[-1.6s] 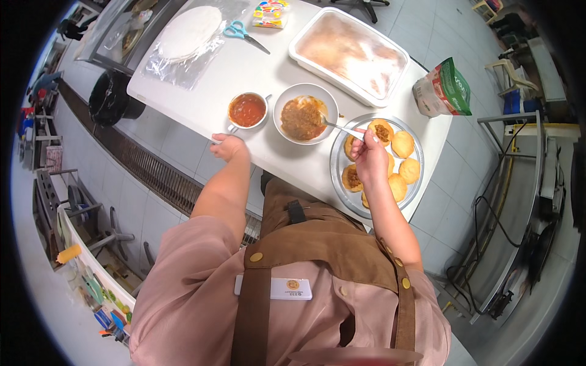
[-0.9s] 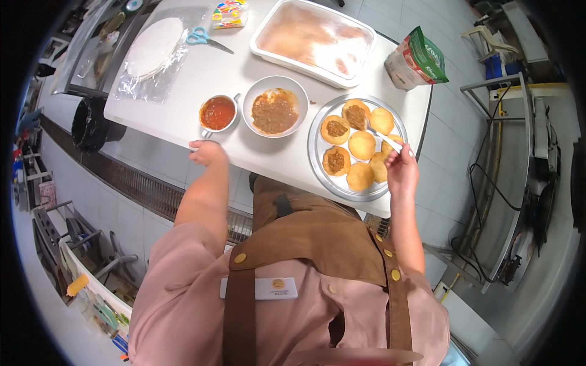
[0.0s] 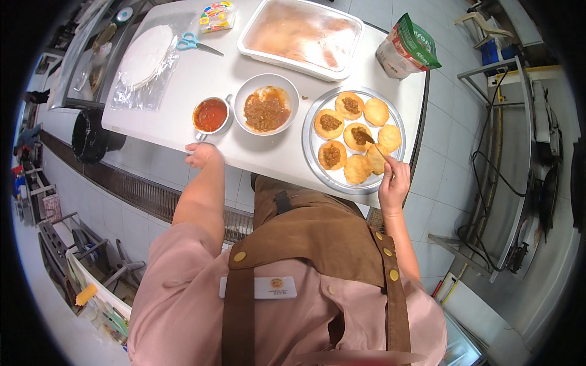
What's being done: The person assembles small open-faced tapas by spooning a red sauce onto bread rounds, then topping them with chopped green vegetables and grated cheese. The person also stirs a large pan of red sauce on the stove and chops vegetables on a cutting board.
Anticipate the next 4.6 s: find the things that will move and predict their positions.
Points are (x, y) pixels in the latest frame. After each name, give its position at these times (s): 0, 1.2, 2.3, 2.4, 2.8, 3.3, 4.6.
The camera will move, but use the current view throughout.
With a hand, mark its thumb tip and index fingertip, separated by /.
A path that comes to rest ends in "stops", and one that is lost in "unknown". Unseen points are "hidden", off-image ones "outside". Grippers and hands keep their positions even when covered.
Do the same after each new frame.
metal spoon: (375, 145) (293, 119) (397, 123) (397, 124) (398, 120) (392, 126) (288, 113)
right hand: (387, 163)/(387, 158) (319, 109)/(310, 114) (421, 137)/(413, 135) (419, 136)/(411, 135) (406, 137)/(406, 132) (404, 143)/(404, 137) (318, 109)/(308, 112)

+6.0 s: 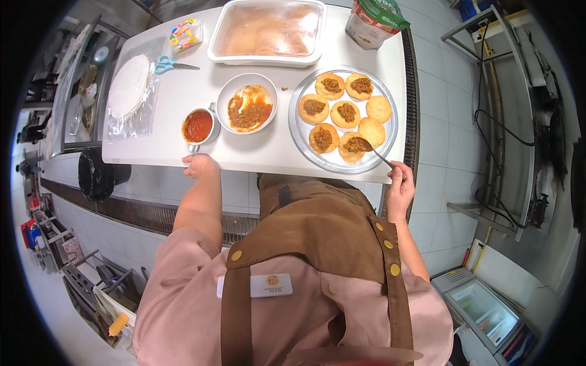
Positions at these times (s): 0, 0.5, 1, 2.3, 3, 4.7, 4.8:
metal spoon: (377, 154) (385, 147) (286, 99) (275, 112) (290, 104) (343, 98) (327, 96)
right hand: (397, 168)/(393, 164) (415, 160)/(407, 158) (322, 98)/(315, 99) (308, 104)/(299, 109) (328, 101)/(317, 103) (375, 118)/(371, 115) (355, 119)/(353, 115)

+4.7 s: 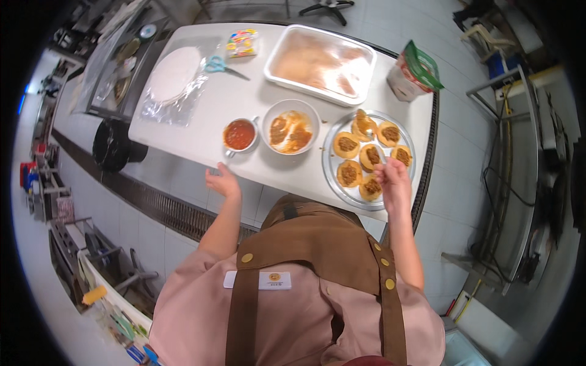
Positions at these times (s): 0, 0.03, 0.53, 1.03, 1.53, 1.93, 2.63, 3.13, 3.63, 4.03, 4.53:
metal spoon: (375, 142) (362, 138) (308, 130) (309, 138) (321, 132) (302, 148) (307, 137) (303, 134) (310, 129) (319, 128) (303, 148)
left hand: (220, 162)/(211, 169) (221, 164)/(210, 170) (247, 164)/(237, 157) (245, 157)/(236, 146) (257, 152)/(251, 138) (270, 148)/(264, 127) (269, 151)/(255, 128) (270, 149)/(264, 138) stops
right hand: (397, 166)/(394, 162) (381, 163)/(380, 159) (328, 143)/(316, 131) (335, 143)/(324, 134) (338, 153)/(328, 138) (313, 160)/(307, 150) (316, 148)/(311, 139) (321, 150)/(309, 137) (325, 141)/(316, 130) (341, 145)/(331, 134) (313, 160)/(308, 154)

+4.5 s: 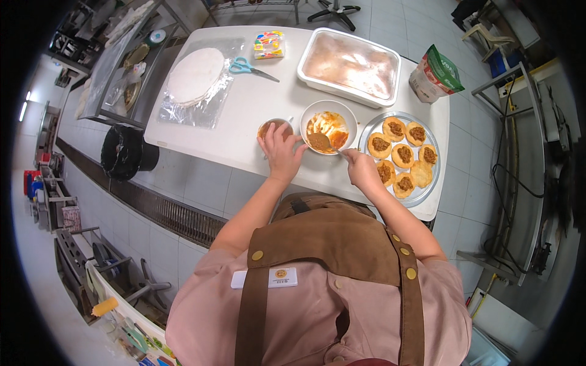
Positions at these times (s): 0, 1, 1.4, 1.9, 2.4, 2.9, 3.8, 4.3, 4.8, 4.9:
metal spoon: (335, 149) (363, 152) (432, 191) (438, 185) (424, 166) (325, 146) stops
left hand: (306, 147)/(300, 141) (289, 152)/(280, 139) (289, 149)/(282, 135) (308, 153)/(301, 139) (310, 163)/(302, 150) (286, 199)/(273, 189) (287, 201)/(274, 193) unknown
right hand: (351, 160)/(344, 154) (382, 168)/(374, 164) (436, 208)/(431, 203) (440, 210)/(442, 199) (434, 183)/(428, 180) (360, 141)/(354, 137) (386, 144)/(382, 140) (355, 151)/(355, 148) (389, 149)/(389, 146) (395, 151)/(396, 148)

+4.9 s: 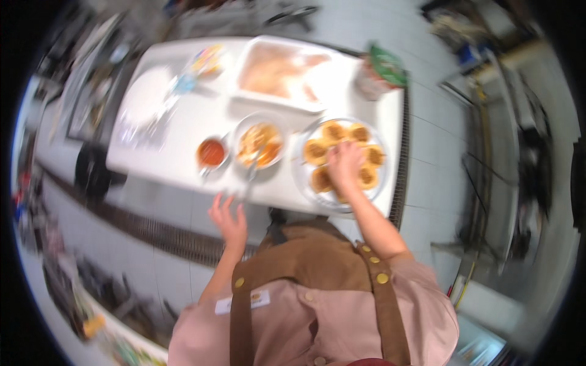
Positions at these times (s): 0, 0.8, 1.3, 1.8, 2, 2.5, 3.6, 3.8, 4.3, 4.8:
long metal ladle with black handle: hidden hidden (557, 217) (550, 198) (553, 194) (556, 196) (550, 198) (551, 198) (554, 199) (550, 192)
left hand: (241, 206)/(232, 197) (436, 189)/(443, 183) (486, 153)/(493, 149) (470, 153)/(473, 143) (456, 149)/(456, 136) (442, 136)/(435, 127) (442, 140)/(436, 135) (451, 143)/(445, 137) stops
right hand: (334, 155)/(336, 152) (501, 225)/(508, 220) (545, 205)/(548, 202) (549, 204)/(550, 203) (554, 203)/(554, 203) (555, 213)/(556, 215) (550, 205)/(550, 210) (552, 206)/(553, 209) (560, 213)/(562, 210) (551, 206)/(553, 204)

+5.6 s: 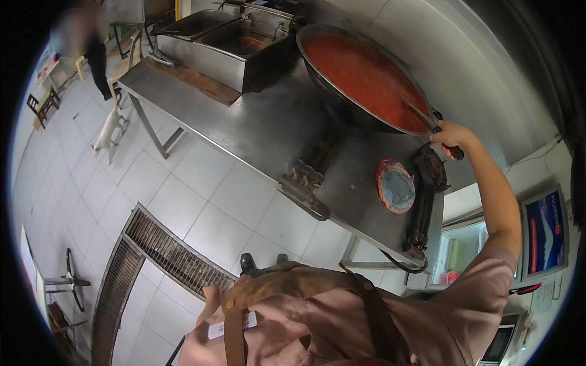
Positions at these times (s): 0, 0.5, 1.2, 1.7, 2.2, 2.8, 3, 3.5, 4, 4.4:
long metal ladle with black handle: (421, 116) (436, 111) (411, 131) (392, 98) (407, 112) (430, 105) (435, 100) (430, 126) (432, 107) (399, 65)
left hand: (217, 283)/(217, 283) (218, 252)/(211, 249) (219, 264)/(220, 266) (221, 258)/(215, 258) (220, 279)/(216, 278) (225, 256)/(217, 254) (222, 266)/(218, 266) (223, 265)/(223, 263) (222, 257)/(222, 256) (221, 267)/(221, 268)
right hand: (433, 139)/(435, 134) (470, 159)/(471, 150) (449, 175)/(450, 155) (409, 114)/(410, 110) (419, 135)/(423, 125) (471, 150)/(471, 137) (458, 138)/(462, 126) (436, 138)/(437, 146) (445, 140)/(446, 132) (404, 85)/(412, 80)

